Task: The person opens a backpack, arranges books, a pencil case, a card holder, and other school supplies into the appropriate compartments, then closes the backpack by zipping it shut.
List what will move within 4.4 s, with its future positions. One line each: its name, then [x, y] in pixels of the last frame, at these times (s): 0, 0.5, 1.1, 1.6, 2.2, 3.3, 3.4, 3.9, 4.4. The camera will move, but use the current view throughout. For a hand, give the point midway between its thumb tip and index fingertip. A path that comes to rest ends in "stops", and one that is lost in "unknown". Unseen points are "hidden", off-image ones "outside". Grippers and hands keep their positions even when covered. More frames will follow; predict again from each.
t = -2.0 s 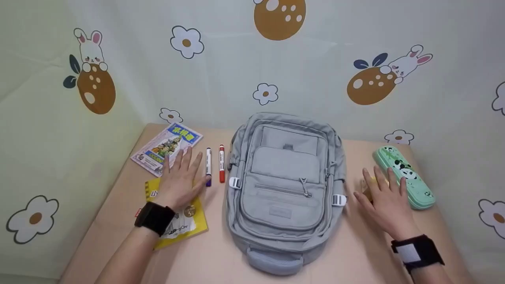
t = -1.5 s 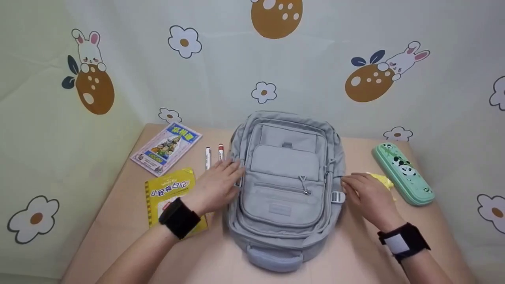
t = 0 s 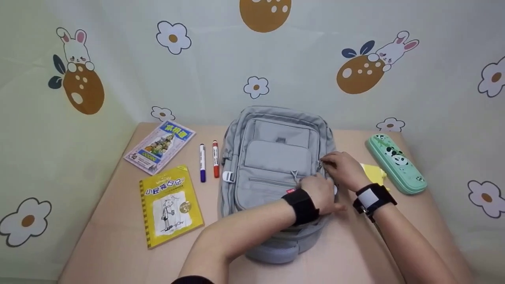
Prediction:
left hand: [331, 196] [316, 190] [313, 188] [315, 190] [317, 190] [308, 226] [307, 225] [307, 222] [311, 225]
right hand: [319, 164] [332, 166] [327, 182] [332, 189] [332, 210] [334, 213] [334, 213] [333, 223] [326, 229]

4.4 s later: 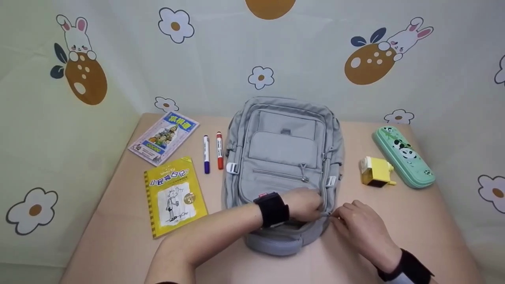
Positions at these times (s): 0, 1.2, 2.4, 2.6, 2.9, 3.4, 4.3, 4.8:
left hand: [315, 218] [277, 226] [277, 225] [272, 227] [250, 225] [248, 219] [249, 218] [276, 233]
right hand: [330, 222] [334, 227] [309, 242] [311, 242] [313, 240] [312, 241] [279, 236] [281, 235]

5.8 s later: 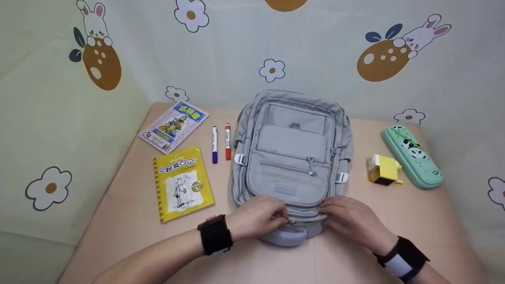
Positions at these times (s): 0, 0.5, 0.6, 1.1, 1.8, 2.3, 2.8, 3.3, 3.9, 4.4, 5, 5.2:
left hand: [283, 224] [281, 225] [278, 224] [255, 218] [255, 220] [254, 220] [238, 210] [227, 205] [227, 206] [225, 192] [226, 176] [225, 176]
right hand: [318, 220] [320, 219] [320, 219] [321, 219] [296, 221] [282, 226] [285, 228] [285, 229] [261, 220] [259, 220] stops

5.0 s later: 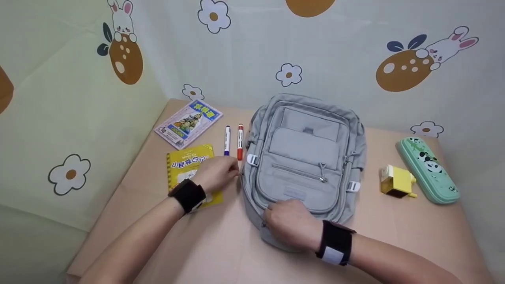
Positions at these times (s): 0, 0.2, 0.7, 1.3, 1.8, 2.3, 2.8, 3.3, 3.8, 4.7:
left hand: [236, 175] [236, 176] [236, 177] [238, 159] [242, 150] [239, 154] [250, 168] [257, 193] [261, 185] [264, 162]
right hand: [267, 222] [265, 220] [250, 206] [255, 205] [255, 206] [268, 220] [297, 233] [302, 217] [307, 204] [364, 180]

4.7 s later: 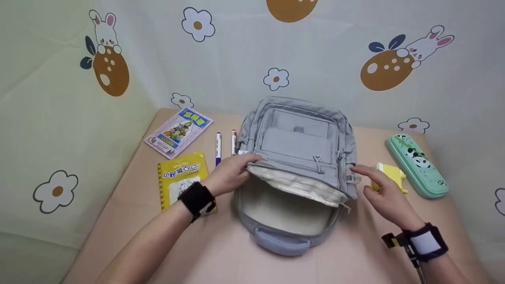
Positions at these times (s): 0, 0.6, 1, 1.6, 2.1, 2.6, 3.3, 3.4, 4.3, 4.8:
yellow book: [184, 181] [184, 181] [184, 181] [184, 181] [184, 181] [184, 181] [184, 181] [184, 181] [184, 181] [184, 194]
left hand: [255, 167] [259, 154] [261, 146] [261, 137] [260, 137] [257, 141] [218, 148] [207, 155] [176, 177] [171, 179]
right hand: [355, 180] [343, 173] [336, 165] [339, 159] [338, 154] [335, 154] stops

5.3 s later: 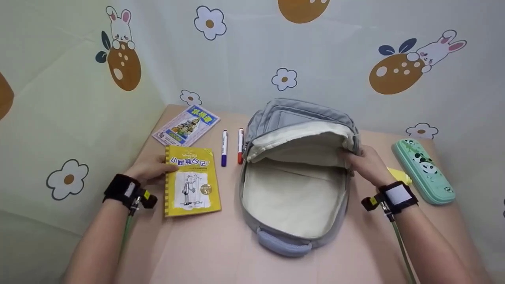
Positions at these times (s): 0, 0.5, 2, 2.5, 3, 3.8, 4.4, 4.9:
yellow book: [192, 181] [203, 200] [298, 193] [293, 190] [297, 188] [294, 192] [295, 192] [293, 171]
left hand: [174, 168] [195, 176] [280, 181] [276, 176] [281, 175] [270, 186] [272, 196] [274, 167]
right hand: [339, 157] [339, 154] [340, 151] [341, 149] [340, 147] [341, 153] [341, 152] [340, 148]

